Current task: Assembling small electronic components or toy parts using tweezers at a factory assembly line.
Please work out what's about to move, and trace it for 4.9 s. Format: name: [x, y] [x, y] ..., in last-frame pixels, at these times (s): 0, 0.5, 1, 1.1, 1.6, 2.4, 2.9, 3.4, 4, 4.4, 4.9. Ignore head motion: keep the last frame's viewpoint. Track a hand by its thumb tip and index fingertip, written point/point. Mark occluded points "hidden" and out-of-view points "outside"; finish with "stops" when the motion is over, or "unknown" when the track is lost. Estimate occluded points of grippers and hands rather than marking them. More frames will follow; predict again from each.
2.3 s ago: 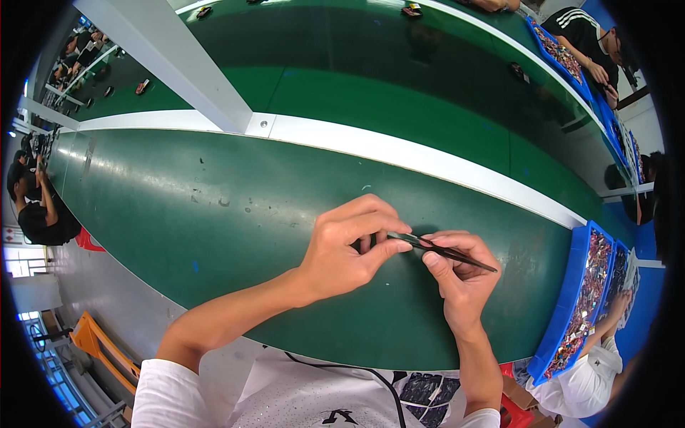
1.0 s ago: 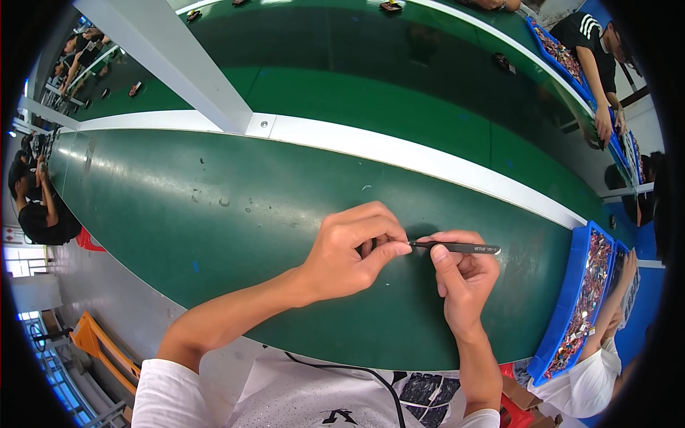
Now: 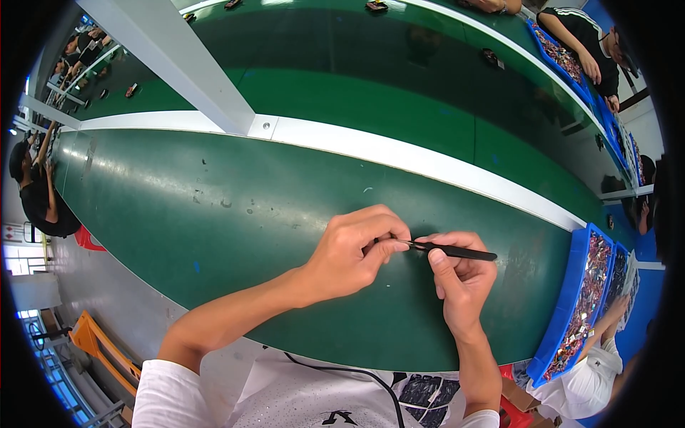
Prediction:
black tweezers: [449, 250] [452, 248] [445, 248] [444, 247] [443, 250] [428, 237] [412, 247] [416, 243] [452, 236] [447, 245] [444, 242]
black electronic module with battery: [491, 58] [491, 58] [491, 58] [491, 58] [491, 58] [491, 58] [464, 36] [456, 37] [422, 242] [408, 243] [403, 244]
left hand: [401, 243]/[402, 239] [404, 251]/[411, 237] [400, 247]/[406, 240] [399, 246]/[405, 238] [396, 255]/[403, 243] [407, 82]/[405, 78] [433, 34]/[433, 30] [426, 40]/[416, 40] [389, 209]/[392, 202] [395, 233]/[401, 220] [396, 235]/[405, 220]
right hand: [435, 250]/[438, 239] [433, 249]/[437, 239] [429, 249]/[436, 240] [427, 248]/[433, 240] [422, 252]/[428, 244] [409, 239]/[415, 233] [396, 249]/[403, 244] [399, 246]/[409, 251] [429, 240]/[436, 232] [427, 247]/[437, 240] [424, 246]/[431, 237]

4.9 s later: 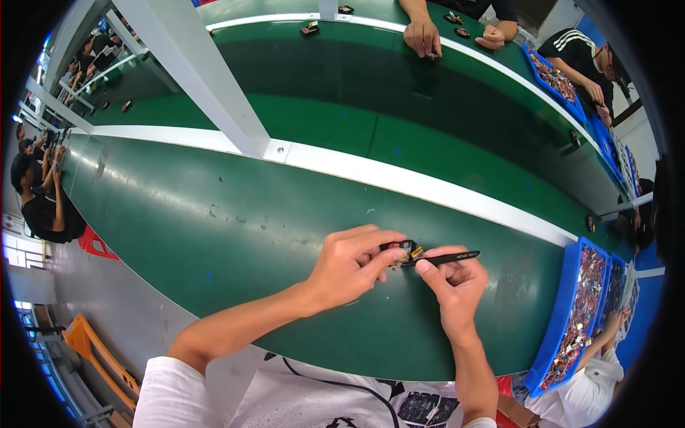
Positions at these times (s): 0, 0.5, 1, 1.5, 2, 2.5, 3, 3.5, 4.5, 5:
black tweezers: [440, 259] [442, 260] [441, 260] [446, 273] [443, 278] [440, 277] [437, 277] [437, 291] [445, 270] [424, 270]
black electronic module with battery: [401, 254] [403, 254] [402, 254] [407, 259] [406, 260] [405, 259] [404, 259] [404, 263] [402, 196] [391, 58]
left hand: [396, 252]/[404, 239] [395, 255]/[404, 240] [395, 253]/[403, 239] [400, 252]/[408, 244] [398, 254]/[408, 245] [396, 252]/[405, 242] [394, 252]/[404, 243] [396, 255]/[404, 248] [400, 188]/[399, 181] [393, 53]/[393, 54]
right hand: [421, 262]/[427, 255] [423, 263]/[428, 256] [423, 262]/[428, 256] [422, 269]/[431, 264] [418, 276]/[427, 272] [417, 275]/[426, 271] [414, 276]/[424, 269] [412, 281]/[419, 281] [425, 264]/[436, 259] [409, 265]/[418, 261]

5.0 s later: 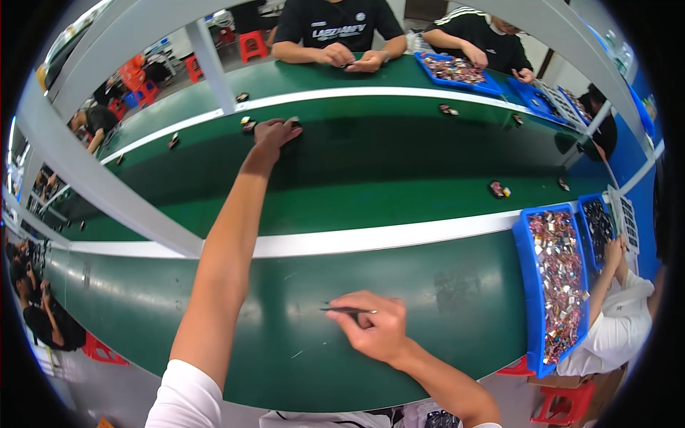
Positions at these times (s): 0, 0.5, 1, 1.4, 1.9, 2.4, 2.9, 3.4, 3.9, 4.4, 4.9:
black tweezers: [349, 310] [334, 319] [331, 321] [345, 315] [356, 301] [372, 291] stops
black electronic module with battery: [291, 126] [268, 119] stops
left hand: [289, 122]/[290, 123] [286, 160]/[289, 150] [315, 312]/[325, 308] [313, 315]/[317, 310] [312, 313]/[307, 317] [307, 333]/[309, 310] [285, 332]/[287, 311] [287, 334]/[286, 316] [277, 313]/[283, 315] [279, 298]/[282, 309] [283, 330]/[290, 297]
right hand: [335, 310]/[338, 305] [323, 319]/[328, 313] [322, 325]/[323, 316] [329, 318]/[330, 311] [339, 307]/[343, 298] [359, 298]/[363, 287] [360, 298]/[366, 289] [359, 300]/[365, 291] [356, 303]/[362, 293] stops

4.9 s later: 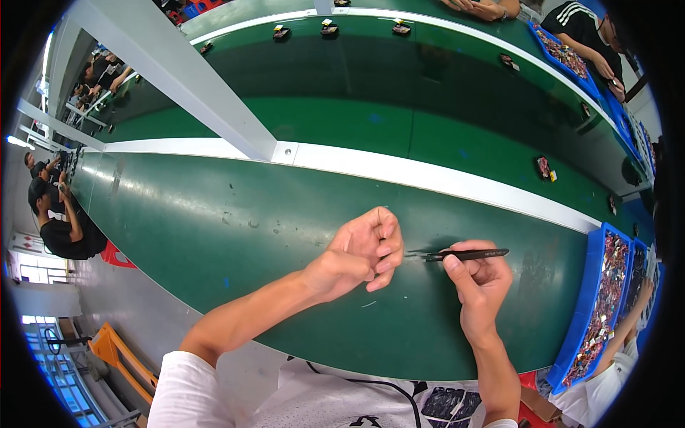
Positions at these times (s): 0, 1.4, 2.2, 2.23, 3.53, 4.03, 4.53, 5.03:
black tweezers: [467, 255] [463, 272] [457, 275] [458, 275] [443, 275] [437, 264] [439, 264] [456, 251]
black electronic module with battery: [544, 168] [544, 168] [544, 168] [544, 168] [544, 168] [544, 168] [450, 138] [397, 185]
left hand: [363, 275]/[382, 235] [403, 268]/[390, 242] [400, 263]/[396, 239] [401, 264]/[397, 239] [376, 241]/[396, 227] [462, 119]/[456, 120] [472, 132]/[453, 128] [410, 177]/[408, 176]
right hand: [448, 259]/[455, 249] [438, 271]/[455, 259] [434, 273]/[453, 264] [434, 273]/[453, 264] [422, 271]/[436, 263] [420, 266]/[431, 258] [421, 263]/[431, 257] [434, 256]/[444, 248]

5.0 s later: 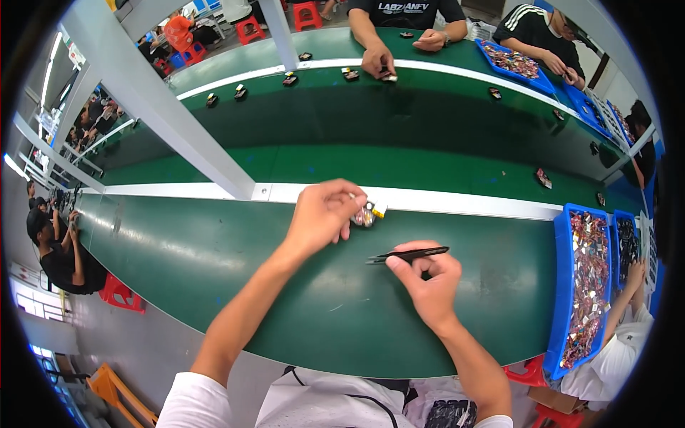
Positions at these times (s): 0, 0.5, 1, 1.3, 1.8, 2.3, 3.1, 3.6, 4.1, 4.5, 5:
black tweezers: [410, 255] [418, 257] [416, 259] [415, 258] [416, 258] [421, 257] [417, 276] [416, 276] [411, 277] [410, 285] [400, 297]
black electronic module with battery: [365, 213] [360, 255] [363, 256] [366, 258] [369, 260] [374, 259] [377, 259] [378, 261] [379, 263] stops
left hand: [363, 199]/[363, 200] [368, 249]/[369, 244] [366, 252]/[367, 247] [367, 254]/[369, 249] [368, 255]/[369, 250] [367, 255]/[374, 247] [364, 252]/[375, 244] [364, 253]/[375, 245] [362, 253]/[372, 245] [366, 255]/[375, 247] [372, 264]/[374, 251]
right hand: [391, 261]/[399, 253] [401, 260]/[408, 254] [399, 264]/[406, 256] [397, 264]/[404, 256] [398, 264]/[403, 257] [400, 263]/[405, 256] [392, 274]/[399, 270] [391, 276]/[398, 271] [388, 277]/[396, 268] [386, 281]/[391, 276] [385, 284]/[380, 282]

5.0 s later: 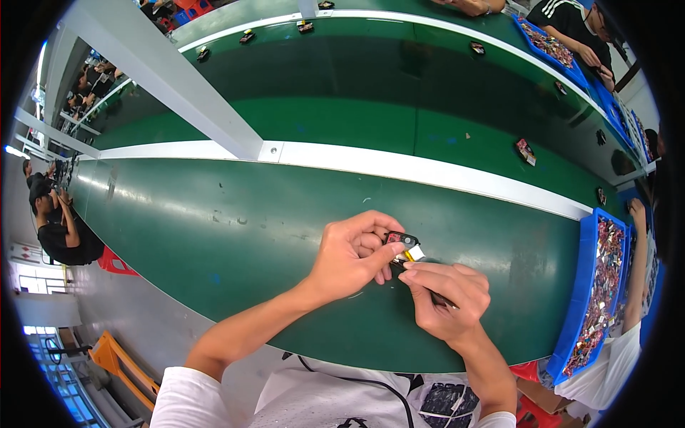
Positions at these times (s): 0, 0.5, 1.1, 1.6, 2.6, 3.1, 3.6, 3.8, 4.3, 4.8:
black tweezers: [430, 291] [442, 256] [420, 266] [425, 259] [456, 240] [451, 249] [450, 248] [449, 243] [451, 244] [454, 247]
black electronic module with battery: [402, 248] [353, 104] [309, 90] stops
black electronic module with battery: [526, 152] [526, 152] [524, 151] [483, 155] [397, 231] [398, 235] [406, 238] [406, 239] stops
left hand: [399, 247]/[401, 231] [362, 101]/[356, 99] [503, 129]/[495, 129] [462, 128]/[449, 131] [387, 226]/[391, 218] [392, 238]/[398, 223] [396, 242]/[402, 230] [398, 245]/[404, 232] [394, 245]/[403, 227] [397, 239]/[406, 230]
right hand: [413, 272]/[410, 273] [423, 250]/[435, 245] [405, 256]/[415, 253] [409, 254]/[419, 252] [436, 244]/[445, 233] [430, 250]/[438, 243] [427, 251]/[436, 241] [427, 249]/[433, 239] [428, 250]/[434, 242] [428, 253]/[435, 245]

